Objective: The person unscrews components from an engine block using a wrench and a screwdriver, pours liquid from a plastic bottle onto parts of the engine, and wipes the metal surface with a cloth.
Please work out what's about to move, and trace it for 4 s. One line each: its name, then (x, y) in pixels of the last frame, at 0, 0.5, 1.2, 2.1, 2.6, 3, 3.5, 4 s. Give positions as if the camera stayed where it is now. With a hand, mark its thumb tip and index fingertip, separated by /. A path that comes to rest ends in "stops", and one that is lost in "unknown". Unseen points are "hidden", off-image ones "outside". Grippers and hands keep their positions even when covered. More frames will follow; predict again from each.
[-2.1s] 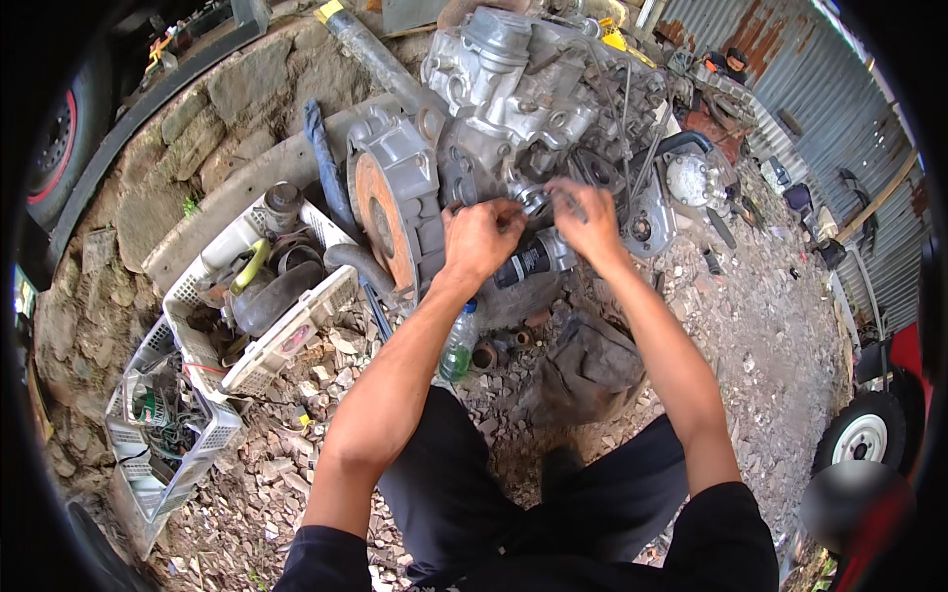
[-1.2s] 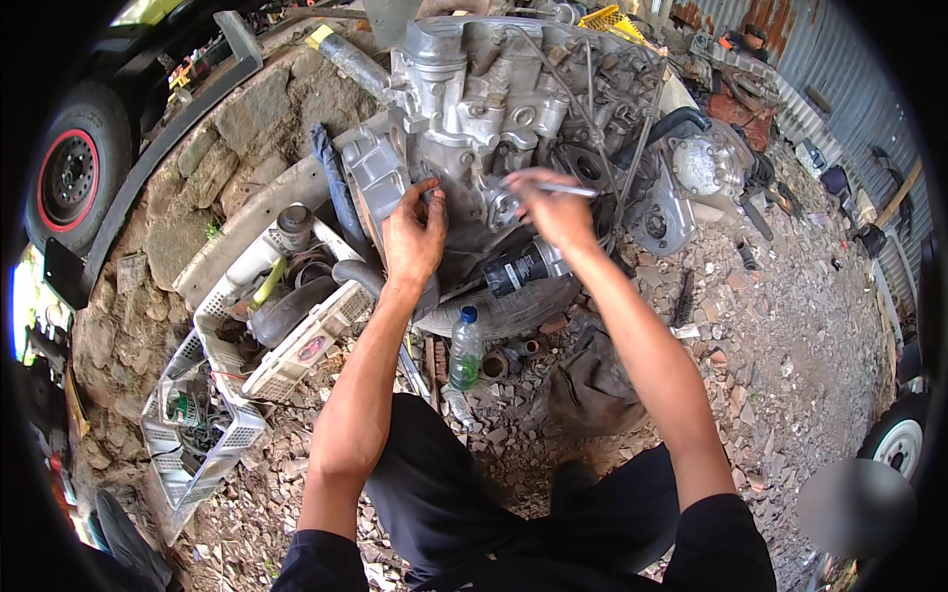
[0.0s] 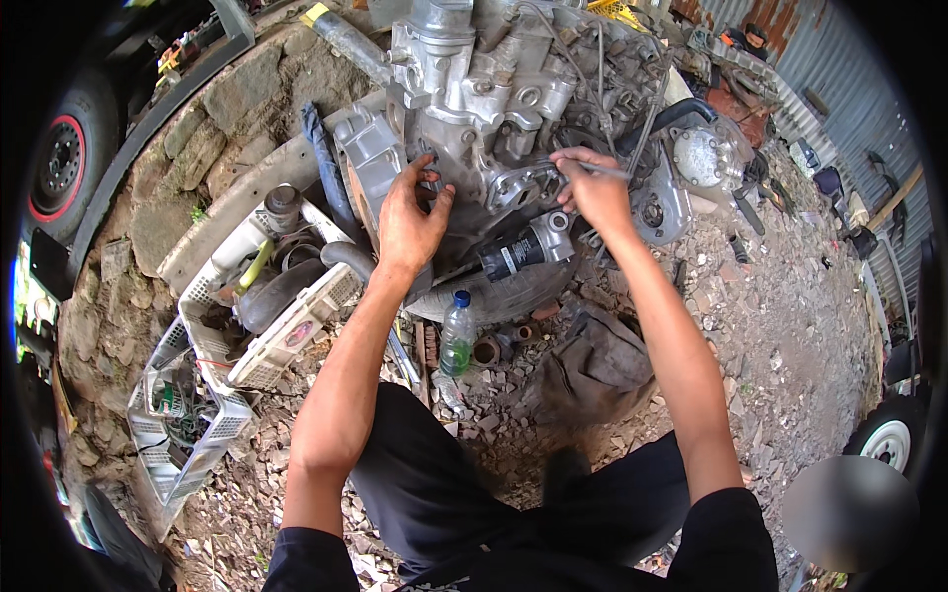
slim silver metal scraper tool: (594, 167) (567, 183) (563, 190) (588, 178) (590, 171) (595, 169) (569, 183) (572, 182)
right hand: (560, 167)/(547, 161) (541, 165)/(530, 165) (525, 177)/(514, 174) (550, 165)/(537, 165) (554, 155)/(542, 152) (554, 156)/(551, 159) (545, 168)/(547, 156) (551, 171)/(553, 162)

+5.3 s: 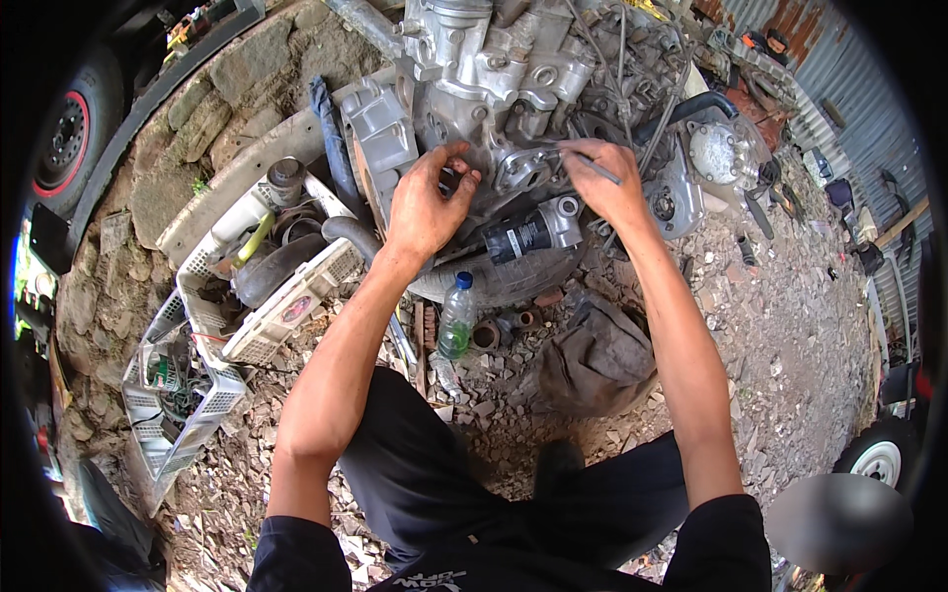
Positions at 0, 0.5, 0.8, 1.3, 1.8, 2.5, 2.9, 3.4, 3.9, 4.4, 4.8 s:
slim silver metal scraper tool: (592, 166) (605, 163) (612, 147) (603, 115) (573, 110) (549, 111) (555, 102) (558, 94) (563, 92) (592, 114) (596, 110)
left hand: (474, 176)/(463, 145) (474, 175)/(463, 148) (472, 175)/(463, 147) (462, 174)/(451, 149) (477, 158)/(482, 147) (486, 166)/(490, 139) (477, 166)/(479, 146) (483, 163)/(471, 152) (479, 188)/(468, 151) (467, 183)/(452, 151) (476, 187)/(460, 157)
right hand: (562, 157)/(559, 149) (561, 153)/(560, 150) (576, 136)/(570, 139) (570, 133)/(568, 127) (549, 121)/(538, 119) (539, 123)/(519, 124) (537, 121)/(520, 118) (511, 130)/(506, 123) (521, 128)/(520, 123) (564, 125)/(567, 123) (561, 124)/(563, 120)

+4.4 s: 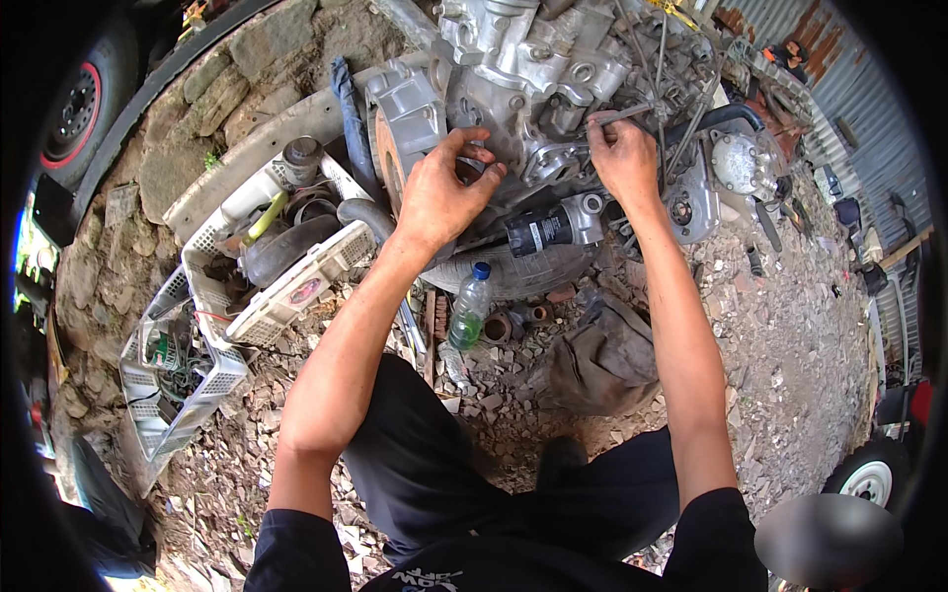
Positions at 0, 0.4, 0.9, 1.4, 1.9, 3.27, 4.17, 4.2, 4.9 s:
slim silver metal scraper tool: (622, 114) (626, 110) (630, 114) (634, 123) (632, 117) (640, 129) (609, 138) (602, 140) (615, 144)
left hand: (497, 172)/(483, 139) (506, 177)/(491, 146) (518, 182)/(502, 150) (518, 185)/(502, 151) (525, 190)/(508, 158) (514, 195)/(499, 165) (509, 184)/(505, 172) (512, 185)/(507, 173) (527, 196)/(514, 176)
right hand: (594, 123)/(597, 121) (591, 122)/(592, 118) (594, 126)/(594, 124) (592, 128)/(590, 123) (594, 127)/(592, 124) (606, 133)/(604, 128) (577, 139)/(574, 134) (585, 138)/(582, 134) (586, 144)/(585, 139)

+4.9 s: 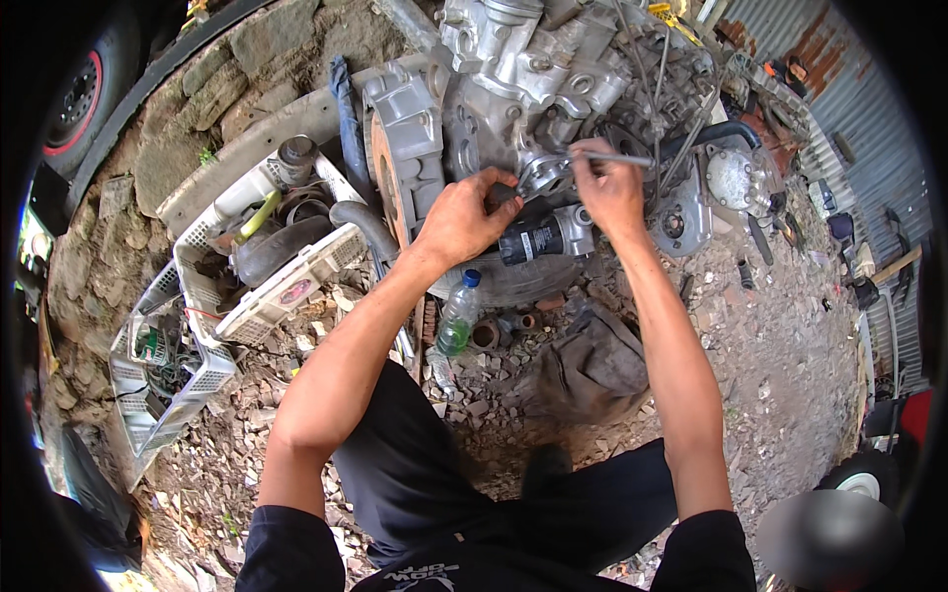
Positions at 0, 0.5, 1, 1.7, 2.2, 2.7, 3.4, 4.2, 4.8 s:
slim silver metal scraper tool: (612, 157) (618, 160) (615, 151) (604, 140) (587, 150) (588, 136) (549, 164) (614, 134) (589, 145)
left hand: (522, 206)/(509, 185) (520, 206)/(508, 186) (519, 210)/(505, 186) (500, 207)/(489, 188) (513, 215)/(501, 193) (515, 220)/(502, 199) (522, 229)/(511, 209) (506, 218)/(492, 196) (511, 222)/(499, 202)
right hand: (583, 156)/(582, 151) (587, 156)/(585, 151) (579, 151)/(577, 146) (561, 139)/(558, 135) (558, 134)/(553, 126) (557, 135)/(552, 131) (547, 144)/(544, 133) (584, 126)/(580, 122) (565, 141)/(563, 132)

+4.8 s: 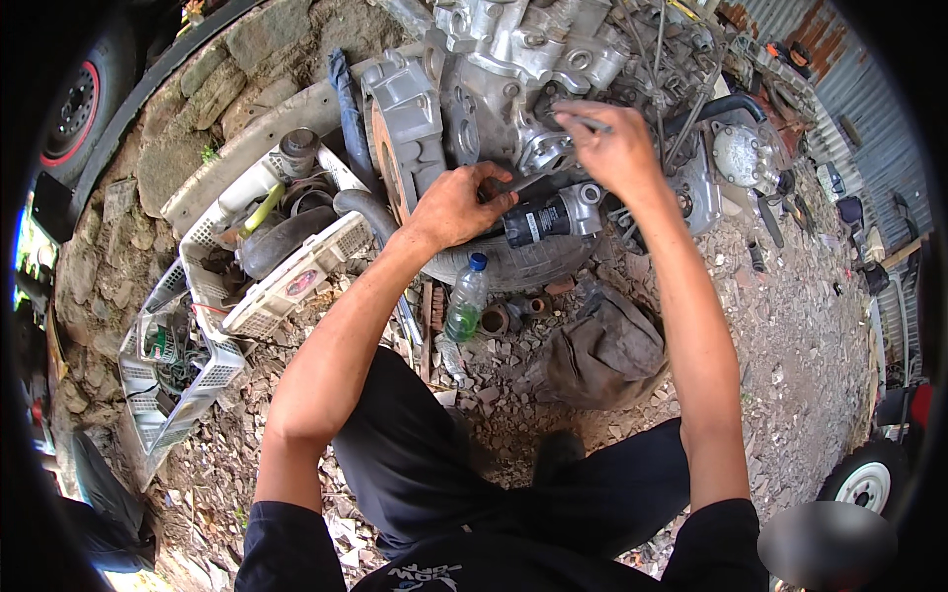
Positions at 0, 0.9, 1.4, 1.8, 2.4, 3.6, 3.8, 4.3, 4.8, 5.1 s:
slim silver metal scraper tool: (588, 121) (586, 157) (578, 157) (600, 124) (586, 124) (627, 230) (635, 172) (538, 197) (656, 144) (534, 142)
dirty gray-brown cloth: (603, 348) (603, 348) (603, 348) (603, 348) (603, 348) (600, 309) (580, 279) (555, 279) (576, 234) (550, 211)
left hand: (512, 202)/(500, 182) (515, 199)/(500, 177) (521, 203)/(508, 181) (509, 201)/(506, 181) (504, 190)/(501, 181) (571, 239)/(550, 221) (558, 194)/(549, 199) (517, 133)/(539, 159) (553, 190)/(523, 170) (510, 171)/(498, 164)
right hand: (564, 118)/(561, 109) (571, 146)/(559, 130) (567, 139)/(557, 128) (567, 118)/(565, 109) (553, 129)/(556, 125) (622, 263)/(630, 264) (616, 205)/(622, 214) (524, 204)/(540, 183) (621, 126)/(606, 143) (529, 134)/(557, 95)

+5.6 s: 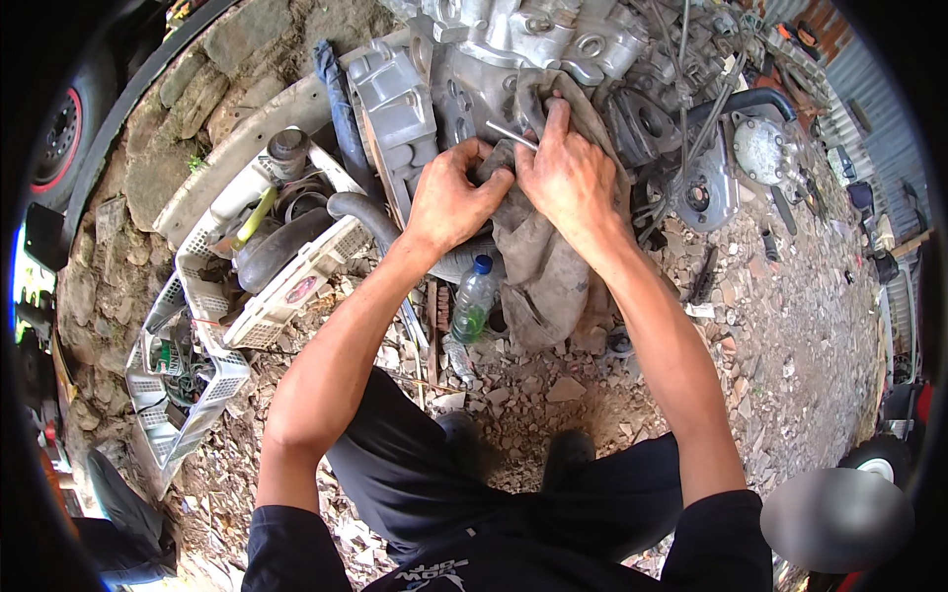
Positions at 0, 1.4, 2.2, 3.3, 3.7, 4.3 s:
slim silver metal scraper tool: (517, 138) (556, 141) (563, 130) (655, 111) (546, 149) (550, 147)
dirty gray-brown cloth: (551, 225) (558, 243) (558, 242) (588, 248) (559, 237) (582, 260)
left hand: (497, 176)/(487, 169) (511, 182)/(500, 180) (486, 174)/(477, 180) (541, 182)/(530, 178) (516, 170)/(502, 166) (543, 209)/(527, 198)
right hand: (525, 143)/(556, 109) (565, 153)/(584, 135) (547, 134)/(548, 118) (630, 111)/(623, 122) (542, 144)/(565, 124) (553, 159)/(574, 142)

